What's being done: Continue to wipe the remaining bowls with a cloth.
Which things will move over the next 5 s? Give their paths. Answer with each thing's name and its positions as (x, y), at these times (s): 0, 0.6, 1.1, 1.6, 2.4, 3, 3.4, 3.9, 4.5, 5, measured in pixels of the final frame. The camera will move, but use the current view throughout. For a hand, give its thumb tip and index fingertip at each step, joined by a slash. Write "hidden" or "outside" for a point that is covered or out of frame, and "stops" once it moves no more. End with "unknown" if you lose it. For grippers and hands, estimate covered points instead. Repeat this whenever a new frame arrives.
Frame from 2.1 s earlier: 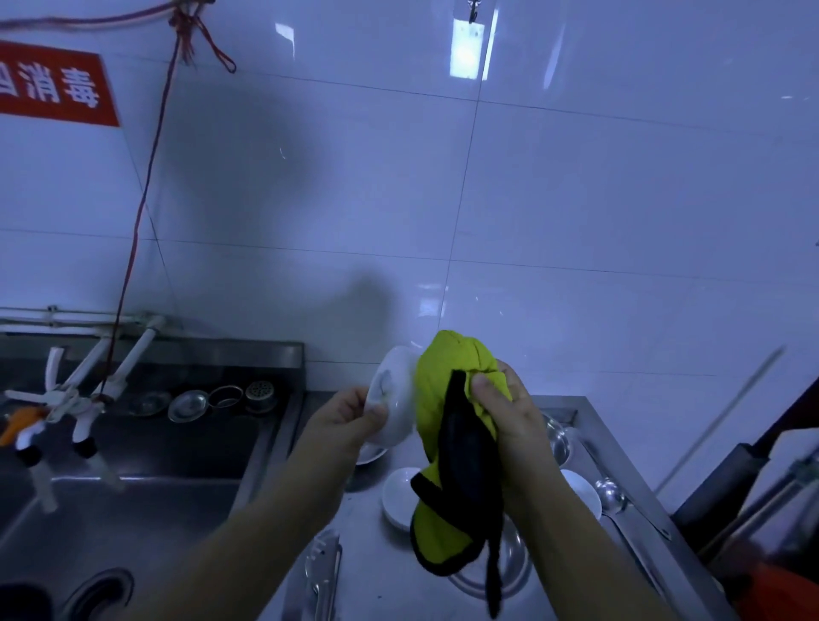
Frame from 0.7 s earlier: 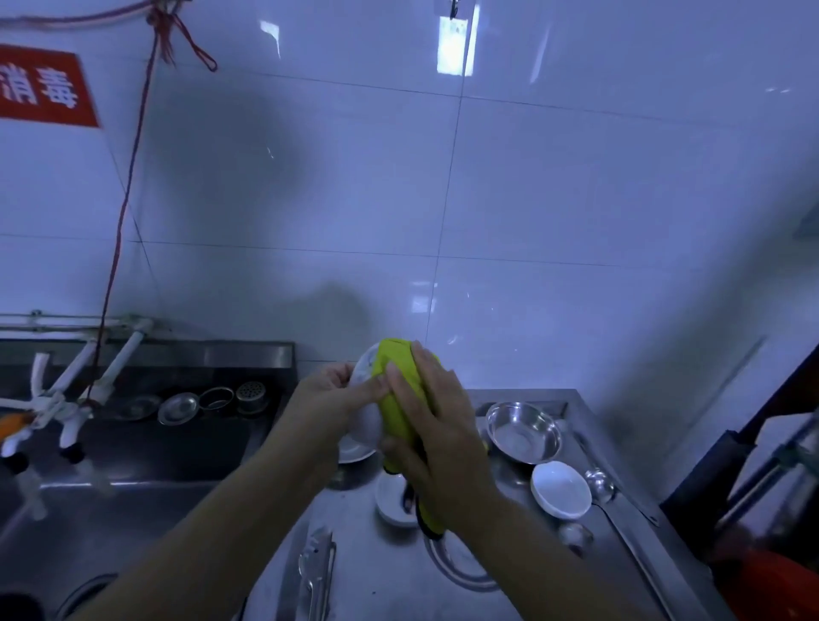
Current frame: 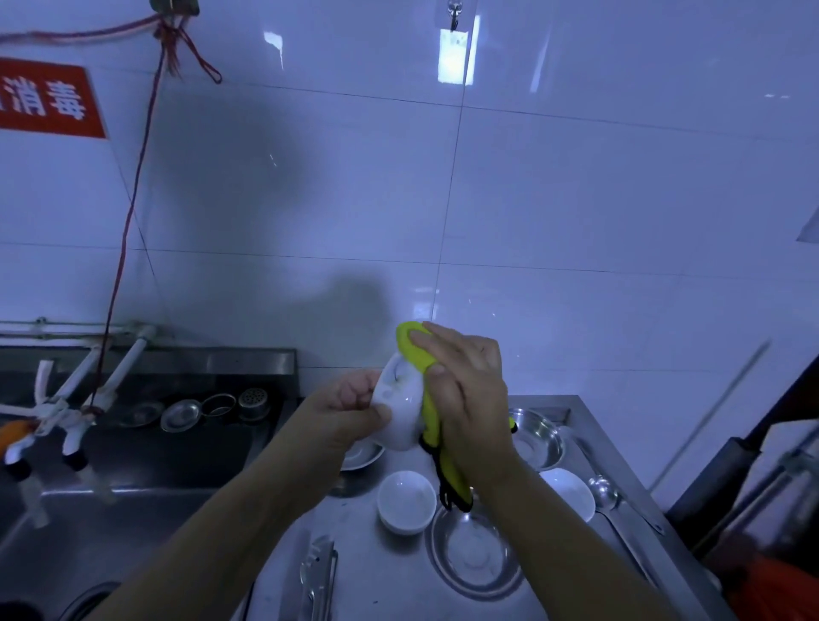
yellow-green cloth with black trim: (430, 410) (408, 385) (424, 428) (407, 365) (437, 408) (454, 433) (458, 515) outside (555, 613) (543, 561)
small white ceramic bowl: (399, 399) (391, 368) (388, 356) (376, 348) (399, 362) (388, 430) (416, 456) (435, 497) (396, 571) (401, 584)
left hand: (390, 413)/(411, 396) (364, 369)/(383, 351) (359, 360)/(375, 341) (372, 350)/(383, 347) (369, 369)/(390, 355) (374, 410)/(392, 404) (388, 455)/(401, 451) (415, 505)/(424, 505) (412, 603)/(414, 600) outside
right hand: (439, 358)/(410, 332) (418, 397)/(409, 361) (426, 393)/(416, 362) (395, 390)/(381, 348) (457, 385)/(441, 341) (398, 378)/(369, 369) (457, 417)/(424, 408) (620, 594)/(588, 578) (562, 541)/(540, 529) (541, 499)/(524, 486)

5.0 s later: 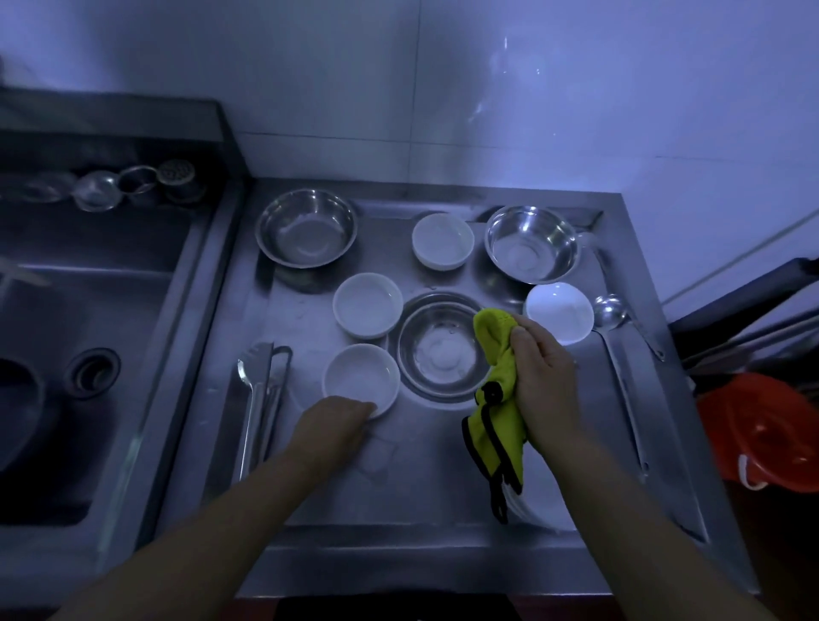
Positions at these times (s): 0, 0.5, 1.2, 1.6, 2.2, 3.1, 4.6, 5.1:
yellow-green cloth with black trim: (495, 403) (494, 374) (407, 393) (295, 451) (3, 339) outside (43, 312) outside
small white ceramic bowl: (367, 305) (367, 304) (251, 303) (133, 369) outside outside (9, 279) outside
left hand: (353, 452)/(363, 425) (351, 316)/(340, 326) (238, 328)/(222, 292) (125, 432)/(86, 373) outside outside outside outside
right hand: (516, 331)/(495, 315) (511, 308)/(493, 289) (422, 318)/(392, 302) (291, 356)/(294, 347) outside/(20, 337) outside (60, 319)/(32, 312) outside

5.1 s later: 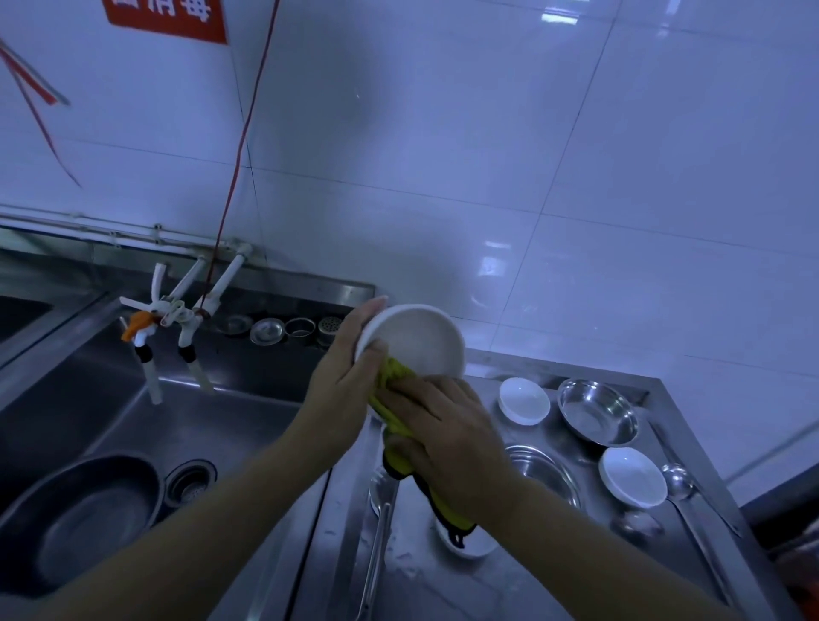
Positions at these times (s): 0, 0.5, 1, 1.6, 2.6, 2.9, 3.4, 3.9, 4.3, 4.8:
yellow-green cloth with black trim: (397, 410) (480, 374) (421, 421) (497, 440) (503, 406) (494, 406) (504, 406) (466, 342) (519, 401) (538, 435)
small white ceramic bowl: (411, 352) (408, 361) (400, 427) (420, 405) (456, 366) (443, 354) (449, 360) (426, 339) (469, 347) (481, 412)
left hand: (381, 342)/(392, 302) (389, 333)/(408, 310) (395, 397)/(435, 377) (410, 444)/(409, 438) (434, 368)/(450, 353) (418, 359)/(439, 343) (426, 357)/(447, 347) (443, 344)/(462, 338) (432, 349)/(452, 339) (476, 393)/(501, 390)
right hand: (389, 423)/(383, 386) (395, 400)/(378, 353) (432, 428)/(429, 433) (475, 421)/(462, 387) (501, 324)/(480, 304) (483, 363)/(472, 327) (499, 351)/(476, 329) (464, 365)/(446, 334) (549, 339)/(524, 303) (492, 362)/(477, 354)

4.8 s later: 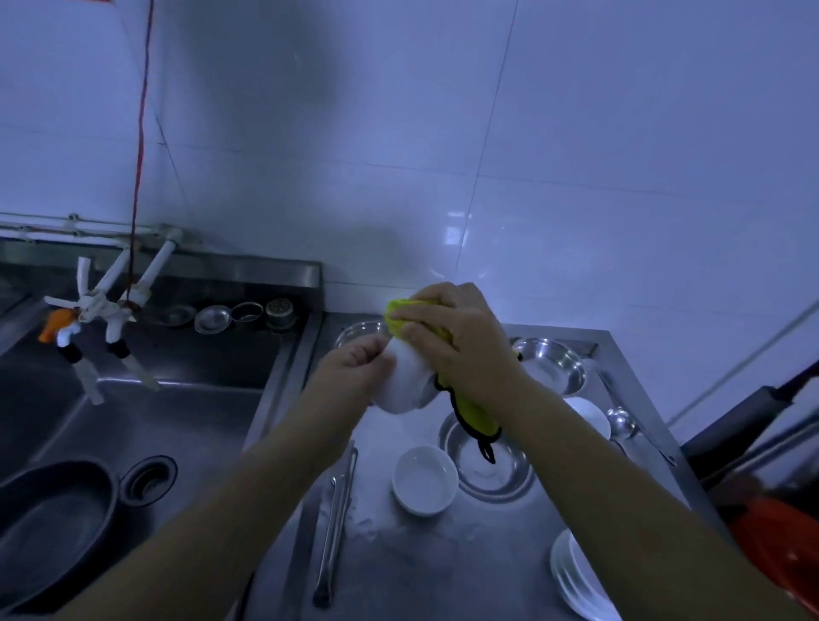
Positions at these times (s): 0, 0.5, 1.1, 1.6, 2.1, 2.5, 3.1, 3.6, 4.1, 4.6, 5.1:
yellow-green cloth with black trim: (454, 391) (535, 458) (539, 471) (551, 434) (563, 434) (538, 432) (436, 463) (301, 392) (247, 420) (254, 387) (241, 368)
small white ceramic bowl: (404, 375) (419, 441) (421, 476) (423, 486) stops
small white ceramic bowl: (485, 360) (485, 360) (485, 360) (485, 360) (481, 360) (443, 357) (338, 384) (274, 387) (253, 379) (253, 339) (237, 329)
left hand: (393, 356)/(415, 351) (423, 456)/(428, 464) (407, 545)/(421, 519) (470, 388)/(464, 380) (475, 380)/(463, 378) (424, 374)/(424, 366) (330, 425)/(313, 386) (265, 384)/(250, 369) (233, 353)/(252, 346) (217, 341)/(237, 299) (215, 351)/(213, 307)
right hand: (405, 323)/(392, 317) (530, 387)/(522, 379) (535, 409)/(526, 401) (552, 382)/(542, 374) (563, 387)/(557, 379) (535, 381)/(528, 371) (422, 394)/(421, 387) (278, 422)/(291, 392) (237, 443)/(229, 422) (240, 393)/(237, 380) (227, 386)/(225, 376)

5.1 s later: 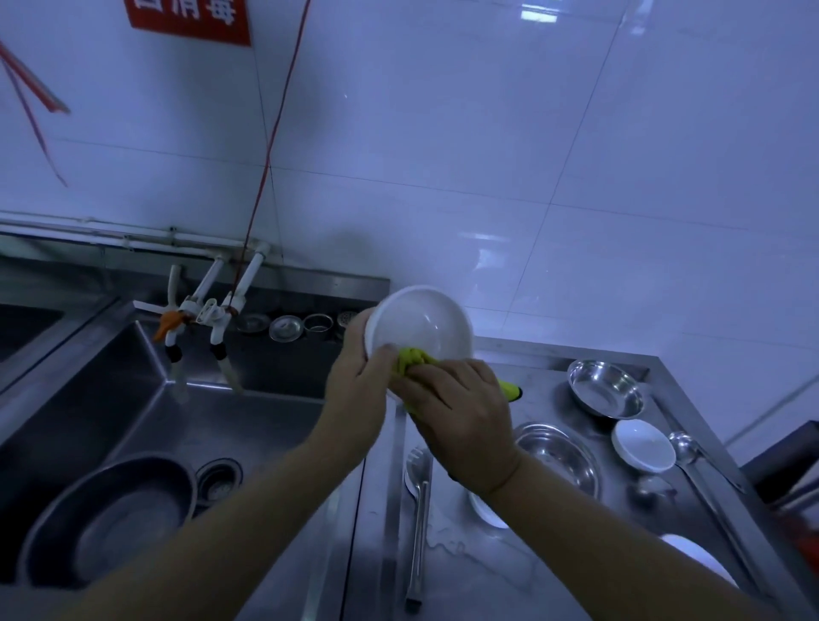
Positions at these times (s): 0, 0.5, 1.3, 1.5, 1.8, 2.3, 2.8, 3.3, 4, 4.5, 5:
yellow-green cloth with black trim: (412, 365) (421, 379) (404, 390) (413, 380) (487, 360) (419, 379) (459, 403) (453, 329) (485, 385) (466, 326) (434, 306)
small white ceramic bowl: (418, 330) (416, 352) (414, 351) (411, 365) (417, 358) (406, 382) (417, 375) (429, 389) (428, 325) (424, 328) (417, 332)
left hand: (396, 348)/(399, 311) (395, 346)/(411, 318) (388, 341)/(394, 311) (393, 344)/(406, 316) (401, 327)/(420, 308) (414, 345)/(426, 329) (402, 409)/(402, 405) (450, 371)/(460, 363) (390, 326)/(413, 309) (387, 329)/(412, 311) (419, 322)/(433, 314)
right hand: (403, 380)/(397, 372) (421, 384)/(417, 385) (391, 430)/(390, 389) (419, 412)/(409, 384) (402, 382)/(388, 346) (434, 397)/(416, 397) (451, 409)/(435, 377) (441, 363)/(425, 337) (490, 321)/(495, 289) (480, 337)/(458, 322) (443, 297)/(433, 273)

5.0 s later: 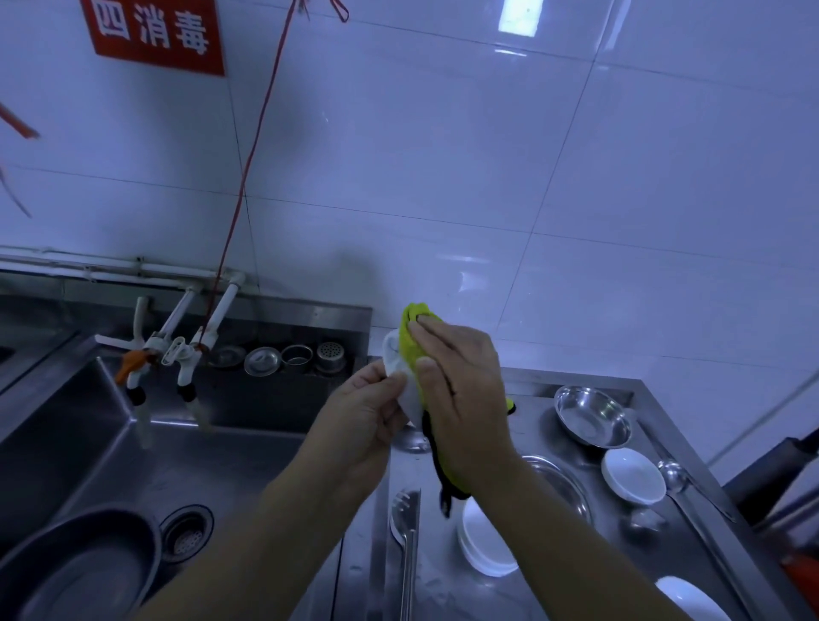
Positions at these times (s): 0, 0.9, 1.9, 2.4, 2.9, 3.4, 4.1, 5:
yellow-green cloth with black trim: (420, 359) (504, 473) (697, 613) (786, 603) (792, 561) (796, 560) outside outside
small white ceramic bowl: (402, 378) (452, 441) (491, 517) stops
small white ceramic bowl: (633, 475) (633, 475) (633, 475) (633, 475) (635, 472) (664, 469) (792, 439) outside
left hand: (403, 373)/(419, 364) (436, 429)/(458, 421) (481, 597)/(504, 579) (621, 524)/(623, 507) (630, 478)/(616, 484) (666, 482)/(653, 470) (804, 469)/(783, 430) outside
right hand: (429, 350)/(417, 321) (496, 388)/(468, 370) (697, 532)/(687, 509) (781, 526)/(763, 508) (803, 506)/(782, 489) (790, 504)/(776, 490) outside outside

